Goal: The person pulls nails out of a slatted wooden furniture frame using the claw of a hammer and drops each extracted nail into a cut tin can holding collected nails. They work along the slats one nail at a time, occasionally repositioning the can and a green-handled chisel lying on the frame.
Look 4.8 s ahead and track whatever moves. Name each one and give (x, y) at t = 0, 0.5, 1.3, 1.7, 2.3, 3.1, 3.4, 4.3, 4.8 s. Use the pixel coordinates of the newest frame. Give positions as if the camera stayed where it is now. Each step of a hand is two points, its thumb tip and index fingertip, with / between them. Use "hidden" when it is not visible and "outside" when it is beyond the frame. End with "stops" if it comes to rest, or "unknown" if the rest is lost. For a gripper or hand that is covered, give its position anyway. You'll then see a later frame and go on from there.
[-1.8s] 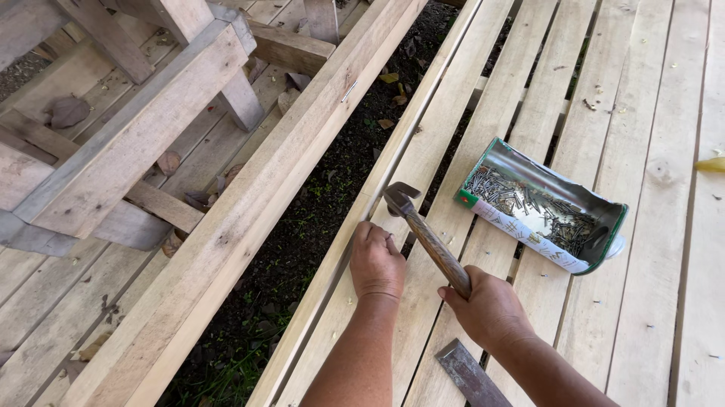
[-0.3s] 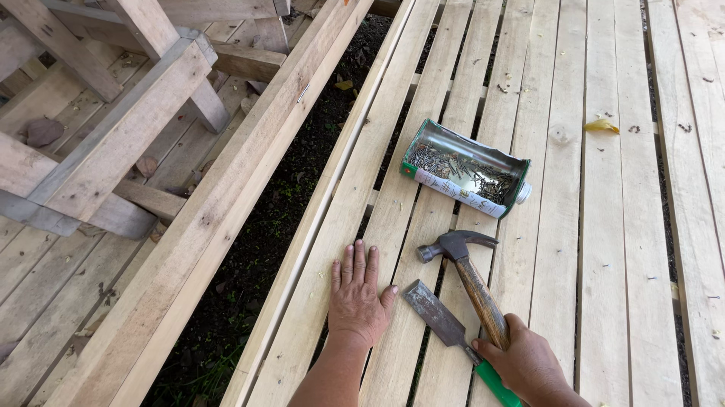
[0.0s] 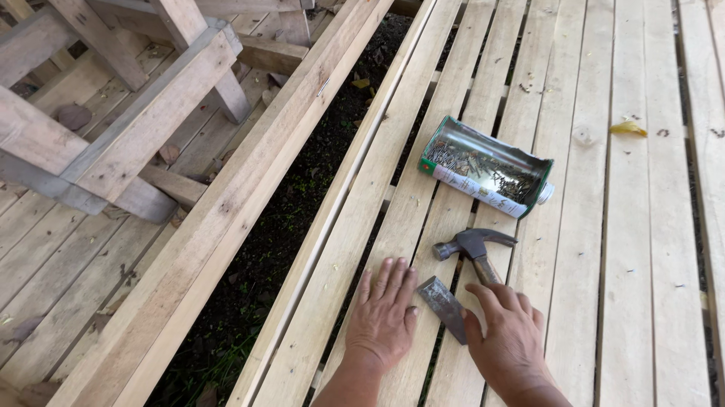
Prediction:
claw hammer with wooden handle: (486, 275) (503, 299) (503, 299) (503, 299) (503, 299) (490, 288) (496, 315) (690, 396) outside
green-handled chisel: (451, 317) (451, 317) (451, 317) (451, 317) (451, 317) (451, 317) (451, 317) (479, 321) (622, 247)
left hand: (417, 306)/(413, 265) (415, 313)/(416, 268) (409, 311)/(405, 272) (406, 315)/(403, 280) (402, 310)/(396, 280) (408, 293)/(410, 267) (467, 351)/(470, 316) (511, 348)/(519, 344) (647, 290)/(665, 264)
right hand: (466, 312)/(472, 284) (385, 284)/(379, 263) (376, 276)/(376, 277) (375, 288)/(376, 277) (376, 281)/(373, 278) (501, 351)/(516, 337) (492, 370)/(502, 360) outside outside

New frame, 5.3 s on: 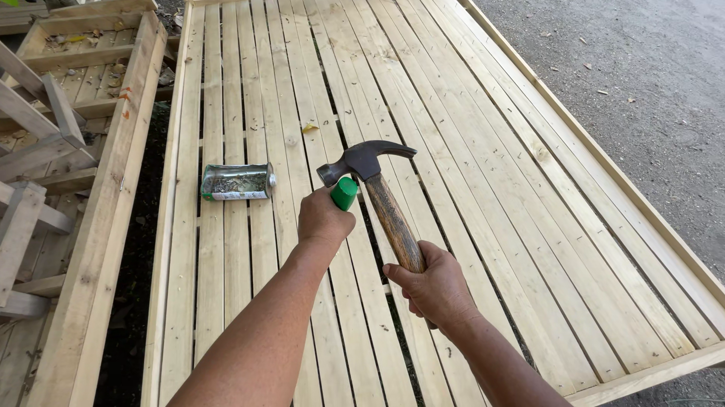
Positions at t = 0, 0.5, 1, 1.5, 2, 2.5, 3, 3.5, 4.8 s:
claw hammer with wooden handle: (387, 211) (519, 226) (598, 234) (640, 210) (711, 214) outside outside (677, 120) (553, 149)
green-handled chisel: (339, 198) (433, 220) (491, 217) (523, 210) (591, 221) (668, 210) (699, 180) (614, 151) (548, 207)
left hand: (341, 212)/(343, 198) (439, 231)/(440, 220) (518, 230)/(497, 217) (539, 218)/(536, 207) (618, 228)/(605, 221) (685, 215)/(681, 199) (717, 173)/(710, 167) (630, 151)/(627, 144) (555, 193)/(547, 192)
right hand: (385, 267)/(402, 268) (526, 281)/(535, 282) (602, 292)/(606, 288) (655, 257)/(654, 253) outside/(721, 262) outside outside (717, 146)/(699, 140) (580, 145)/(567, 140)

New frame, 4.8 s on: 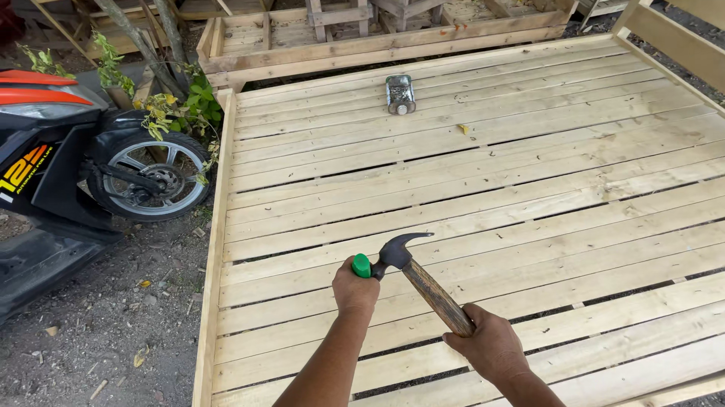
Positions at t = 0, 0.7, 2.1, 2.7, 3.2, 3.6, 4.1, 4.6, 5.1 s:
claw hammer with wooden handle: (426, 285) (462, 288) (532, 223) (536, 213) (542, 212) (538, 207) (527, 211) (528, 210) (526, 198)
green-handled chisel: (359, 271) (385, 300) (452, 240) (436, 251) (432, 251) (436, 272) (436, 272) (436, 272) hidden
left hand: (371, 277)/(371, 266) (419, 297)/(410, 286) (503, 221)/(485, 217) (480, 234)/(448, 225) (473, 243)/(457, 235) (478, 233)/(467, 225) (477, 205)/(455, 194) (485, 205)/(459, 193) (455, 168)/(439, 149)
right hand: (446, 338)/(460, 332) (495, 327)/(501, 318) (560, 253)/(567, 248) (553, 242)/(559, 242) (550, 239)/(556, 240) (539, 229)/(546, 233) (522, 226)/(534, 208) (518, 209)/(524, 197) (512, 201)/(522, 184)

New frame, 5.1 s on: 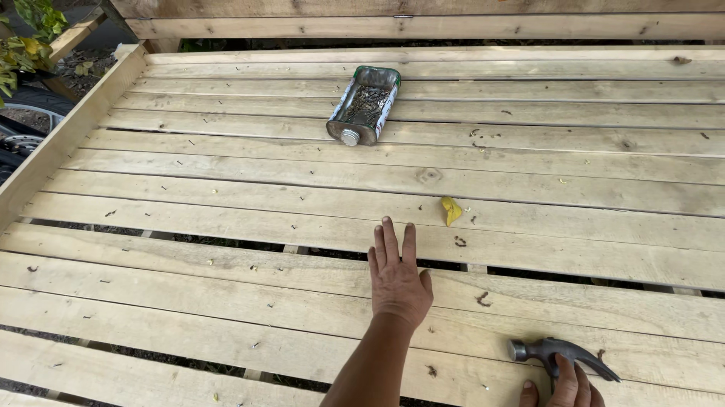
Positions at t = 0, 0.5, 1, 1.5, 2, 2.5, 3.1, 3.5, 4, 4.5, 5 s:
claw hammer with wooden handle: (563, 379) (550, 335) (545, 312) (550, 318) (552, 319) (558, 313) (455, 161) (386, 148) (421, 208) (467, 282) (453, 294)
cut tin can of nails: (365, 105) (365, 105) (365, 105) (365, 105) (365, 105) (365, 105) (365, 105) (364, 110) (384, 144) (414, 192) (412, 195)
left hand: (426, 273)/(405, 225) (438, 273)/(417, 221) (437, 282)/(412, 246) (435, 313)/(421, 292) (450, 330)/(416, 293) (445, 292)/(417, 254) (448, 296)/(418, 257) (453, 289)/(417, 247) (442, 290)/(409, 248) (384, 281)/(379, 226) (406, 264)/(410, 236)
right hand: (532, 368)/(566, 341) (548, 311)/(567, 290) (529, 277)/(535, 270) (539, 291)/(545, 278) (546, 333)/(560, 299) (523, 325)/(539, 305) (438, 208)/(447, 196) (388, 186)/(401, 164) (427, 239)/(424, 232) (486, 322)/(474, 317) (468, 341)/(468, 326)

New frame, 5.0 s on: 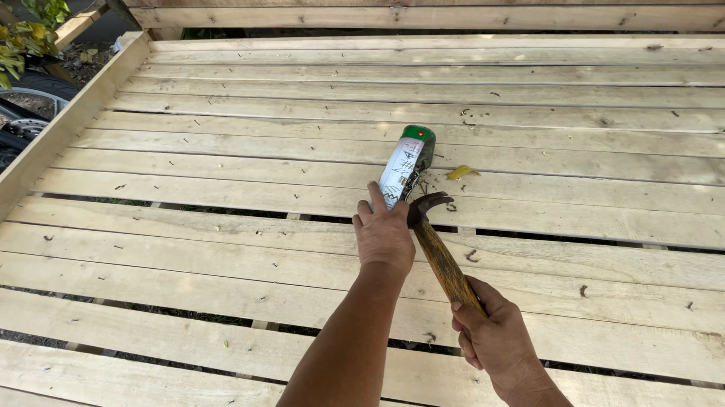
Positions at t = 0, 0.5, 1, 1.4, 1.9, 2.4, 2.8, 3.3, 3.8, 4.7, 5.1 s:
claw hammer with wooden handle: (443, 260) (468, 281) (497, 320) (507, 340) (513, 346) (508, 341) (529, 367) outside outside outside outside
cut tin can of nails: (406, 172) (357, 242) (373, 265) (370, 268) (374, 272) (379, 273) (429, 315) outside outside outside outside
left hand: (399, 235)/(403, 210) (346, 277)/(345, 273) (394, 300)/(397, 259) (387, 304)/(394, 293) (394, 286)/(389, 284) (401, 301)/(403, 285) (457, 329)/(455, 305) outside outside outside outside
right hand: (456, 301)/(457, 290) (481, 338)/(481, 319) (512, 377)/(515, 378) (521, 400)/outside (524, 396)/outside (518, 387)/(518, 401) outside outside outside outside outside

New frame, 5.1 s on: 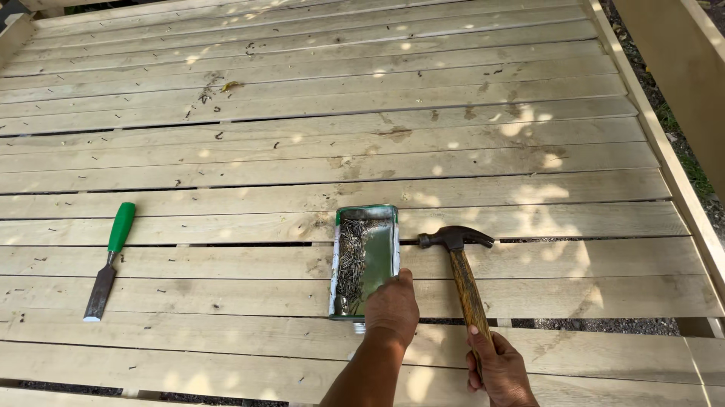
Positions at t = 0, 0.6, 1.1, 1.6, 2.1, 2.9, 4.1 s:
claw hammer with wooden handle: (467, 287) (477, 314) (507, 344) (520, 350) (524, 355) outside outside
cut tin can of nails: (365, 262) (379, 269) stops
small nail: hidden hidden hidden hidden (456, 328) (495, 406) (502, 406)
left hand: (403, 293)/(404, 283) (389, 271)/(389, 273) (383, 275)/(390, 269) (382, 275)/(389, 272) (456, 327)/(462, 323) (492, 406)/outside outside/(502, 406)
right hand: (472, 324)/(467, 341) (476, 338)/(468, 342) (494, 382)/(498, 379) (509, 388)/(516, 391) outside/(537, 404) outside outside

